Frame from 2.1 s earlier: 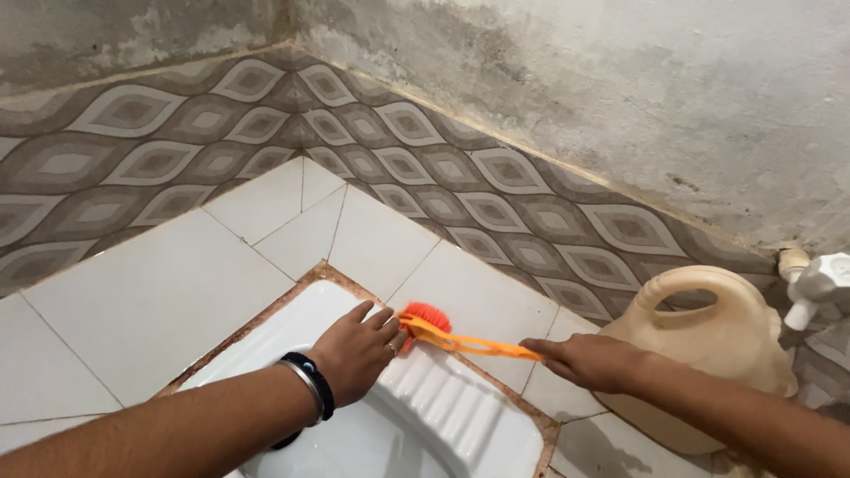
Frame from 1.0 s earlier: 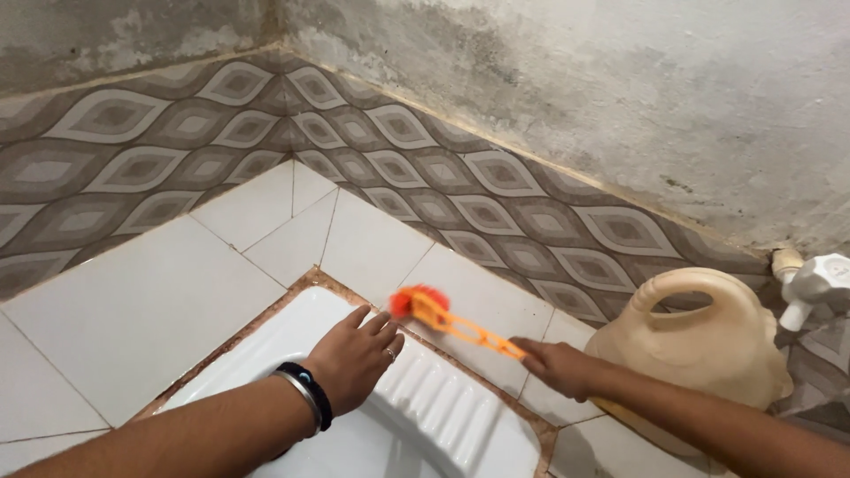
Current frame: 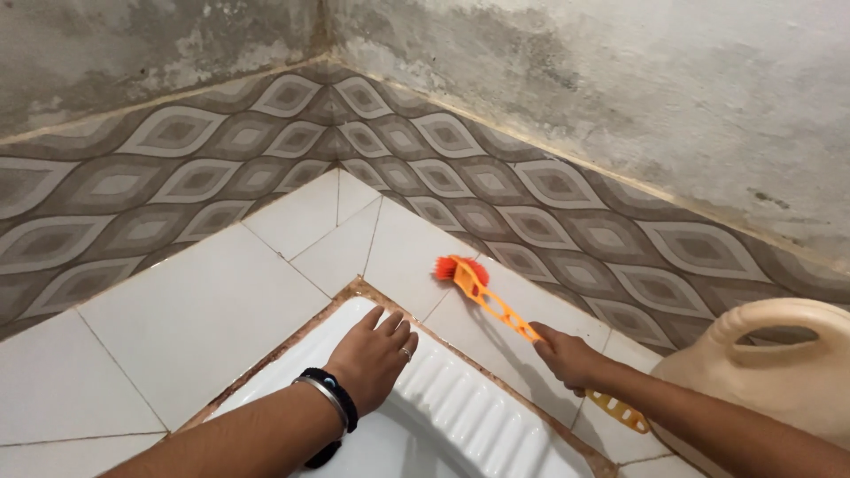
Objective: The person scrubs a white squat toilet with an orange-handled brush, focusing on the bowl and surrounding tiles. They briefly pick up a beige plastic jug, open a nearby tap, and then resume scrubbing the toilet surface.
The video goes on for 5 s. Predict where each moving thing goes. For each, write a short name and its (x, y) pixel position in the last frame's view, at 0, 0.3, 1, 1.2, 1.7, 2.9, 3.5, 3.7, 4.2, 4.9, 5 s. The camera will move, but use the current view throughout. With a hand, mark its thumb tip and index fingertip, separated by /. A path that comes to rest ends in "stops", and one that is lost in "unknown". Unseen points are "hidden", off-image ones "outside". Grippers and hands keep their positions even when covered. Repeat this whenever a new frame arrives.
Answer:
orange-handled toilet brush with red bristles: (502, 311) (461, 319) (394, 290) (345, 300) (283, 297) (224, 306) outside outside outside (72, 432) (171, 352)
left hand: (389, 369)/(411, 330) (372, 366)/(392, 328) (289, 336)/(309, 292) (269, 335)/(285, 295) (186, 332)/(198, 285) outside outside outside outside outside outside
right hand: (536, 341)/(530, 323) (500, 342)/(489, 318) (426, 321)/(425, 302) (396, 317)/(387, 300) (337, 312)/(331, 295) (267, 326)/(268, 307) (31, 464)/(5, 445) (9, 464)/(2, 438) outside (141, 432)/(133, 403) (216, 376)/(217, 354)

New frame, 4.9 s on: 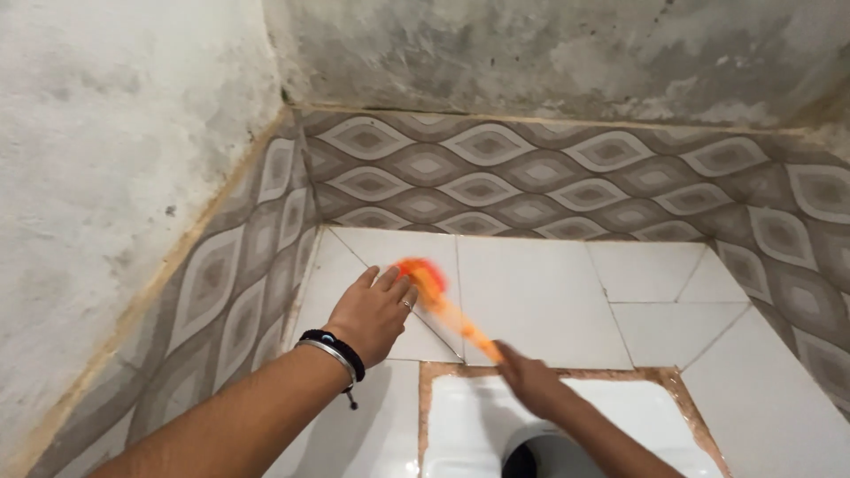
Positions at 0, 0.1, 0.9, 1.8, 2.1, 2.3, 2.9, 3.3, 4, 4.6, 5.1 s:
orange-handled toilet brush with red bristles: (462, 325) (532, 318) (621, 349) (631, 387) (670, 394) (648, 400) (656, 464) (583, 468) (600, 471) (551, 458) (658, 459)
left hand: (397, 329)/(411, 287) (406, 326)/(419, 286) (460, 340)/(478, 297) (568, 358)/(595, 323) (575, 364)/(608, 330) (572, 364)/(602, 328) (544, 400)/(590, 370) (541, 409)/(590, 389) (530, 416)/(574, 391) (509, 415)/(551, 388) (509, 415)/(543, 382)
right hand: (495, 361)/(496, 336) (553, 363)/(556, 345) (640, 406)/(643, 387) (676, 453)/(675, 424) (704, 461)/(705, 433) (690, 469)/(688, 438) outside outside outside outside outside

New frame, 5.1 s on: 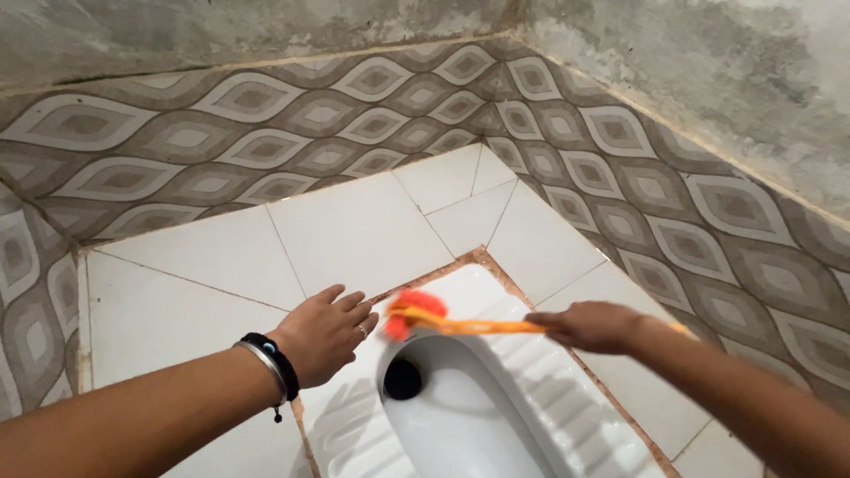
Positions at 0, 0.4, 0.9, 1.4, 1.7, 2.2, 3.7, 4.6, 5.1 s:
orange-handled toilet brush with red bristles: (478, 327) (489, 327) (486, 325) (491, 314) (543, 301) (552, 308) (642, 364) (646, 371) (691, 388)
left hand: (350, 358)/(370, 314) (360, 357)/(380, 313) (369, 356)/(392, 310) (385, 355)/(409, 311) (386, 360)/(411, 314) (404, 363)/(430, 322) (555, 327)/(556, 290) (531, 331)/(536, 296) (562, 348)/(560, 310)
right hand: (550, 339)/(530, 321) (567, 332)/(542, 311) (559, 329)/(534, 310) (562, 326)/(542, 308) (604, 322)/(588, 303) (616, 332)/(599, 311) (716, 389)/(689, 365) (743, 400)/(712, 374) (806, 421)/(768, 390)

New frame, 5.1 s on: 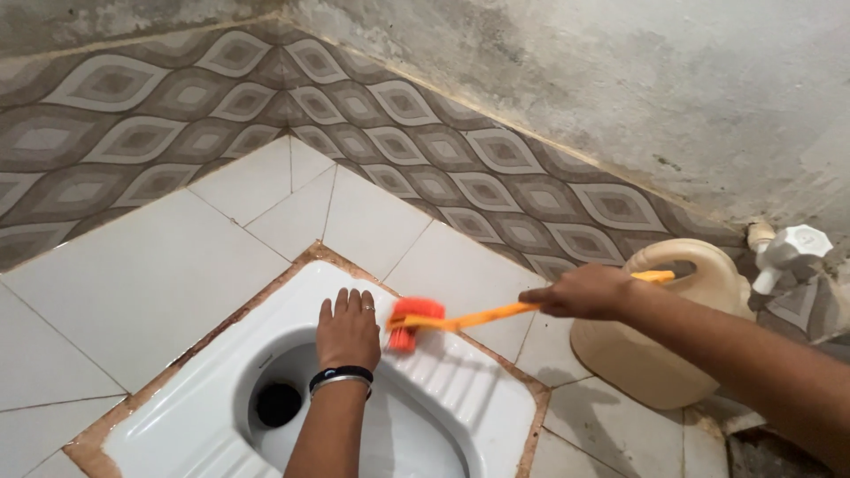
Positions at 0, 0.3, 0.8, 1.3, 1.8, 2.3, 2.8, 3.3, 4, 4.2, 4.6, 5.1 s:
orange-handled toilet brush with red bristles: (478, 319) (488, 334) (511, 339) (523, 326) (531, 317) (529, 327) (537, 318) (557, 318) (577, 337) (555, 349) (565, 332) (556, 339)
left hand: (373, 327)/(364, 291) (381, 325)/(372, 290) (399, 323)/(391, 288) (408, 327)/(400, 290) (409, 330)/(402, 292) (420, 332)/(414, 295) (444, 325)/(440, 289) (445, 328)/(440, 293) (449, 336)/(446, 298) (450, 338)/(447, 301) (450, 343)/(447, 306) (454, 343)/(452, 307)
right hand: (549, 313)/(525, 299) (563, 324)/(537, 311) (585, 328)/(558, 314) (590, 318)/(563, 305) (600, 313)/(574, 300) (599, 324)/(574, 307) (564, 297)/(594, 302) (578, 294)/(612, 281) (590, 316)/(611, 290) (570, 334)/(589, 306) (578, 317)/(594, 291) (569, 324)/(576, 295)

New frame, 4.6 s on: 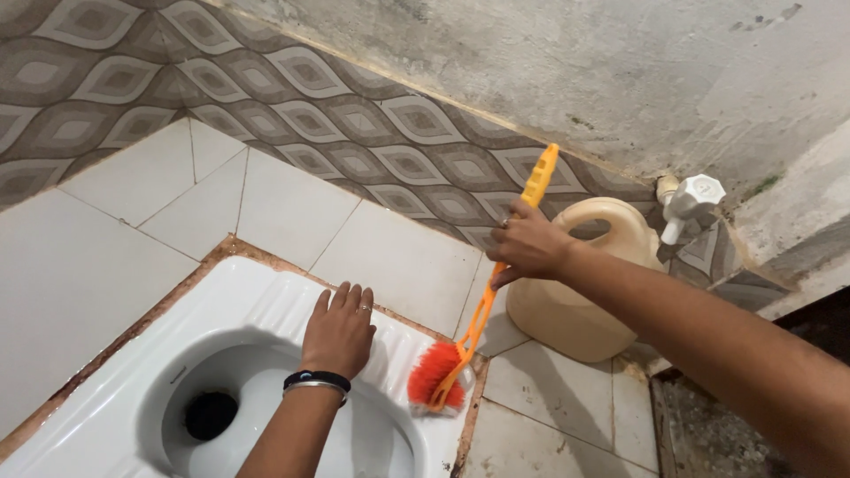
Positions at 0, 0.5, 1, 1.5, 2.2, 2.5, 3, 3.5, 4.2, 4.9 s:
orange-handled toilet brush with red bristles: (485, 305) (475, 312) (476, 308) (489, 255) (475, 287) (436, 292) (433, 286) (416, 310) (444, 306) (449, 292)
left hand: (370, 328)/(366, 289) (374, 328)/(371, 290) (373, 331)/(368, 292) (368, 325)/(361, 287) (391, 305)/(384, 268) (388, 307)/(379, 270) (385, 304)/(377, 266) (380, 299)/(372, 262) (380, 298)/(371, 261) (350, 317)/(340, 279)
right hand: (496, 289)/(511, 262) (486, 297)/(494, 267) (490, 291)/(500, 261) (515, 249)/(548, 254) (507, 316)/(492, 286) (474, 330)/(465, 298) (467, 327)/(460, 290) (444, 356)/(447, 319) (456, 367)/(444, 334) (461, 360)/(449, 343)

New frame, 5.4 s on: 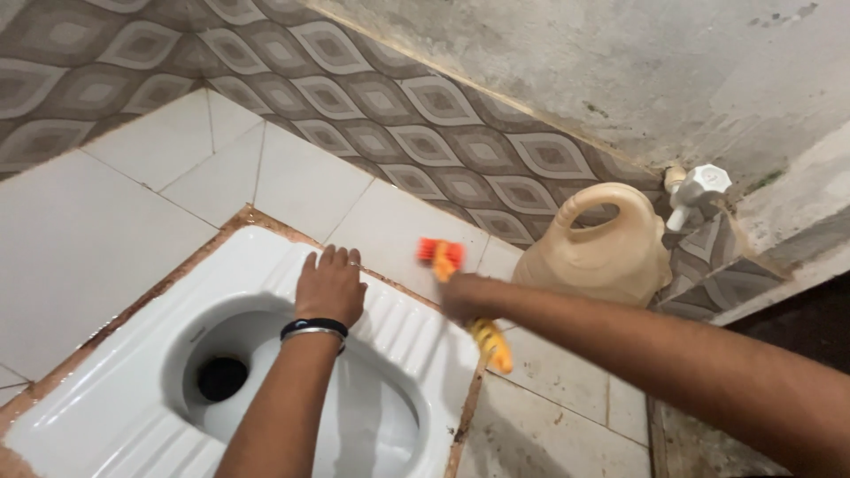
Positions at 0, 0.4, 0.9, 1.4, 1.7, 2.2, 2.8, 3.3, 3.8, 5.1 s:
orange-handled toilet brush with red bristles: (445, 270) (403, 269) (482, 284) (477, 294) (453, 290) (439, 270) (414, 225) (319, 211) (217, 238) (119, 223)
left hand: (362, 285)/(353, 250) (380, 283)/(373, 245) (400, 282)/(396, 246) (411, 283)/(405, 245) (410, 285)/(405, 248) (400, 289)/(396, 251) (368, 267)/(384, 234) (249, 268)/(272, 231) (149, 255)/(165, 214) (14, 285)/outside
right hand: (468, 316)/(465, 305) (443, 298)/(432, 272) (525, 303)/(507, 280) (518, 330)/(504, 307) (490, 318)/(481, 303) (462, 304)/(461, 281) (428, 264)/(431, 234) (348, 245)/(345, 215) (269, 269)/(251, 237) (212, 241)/(183, 214)

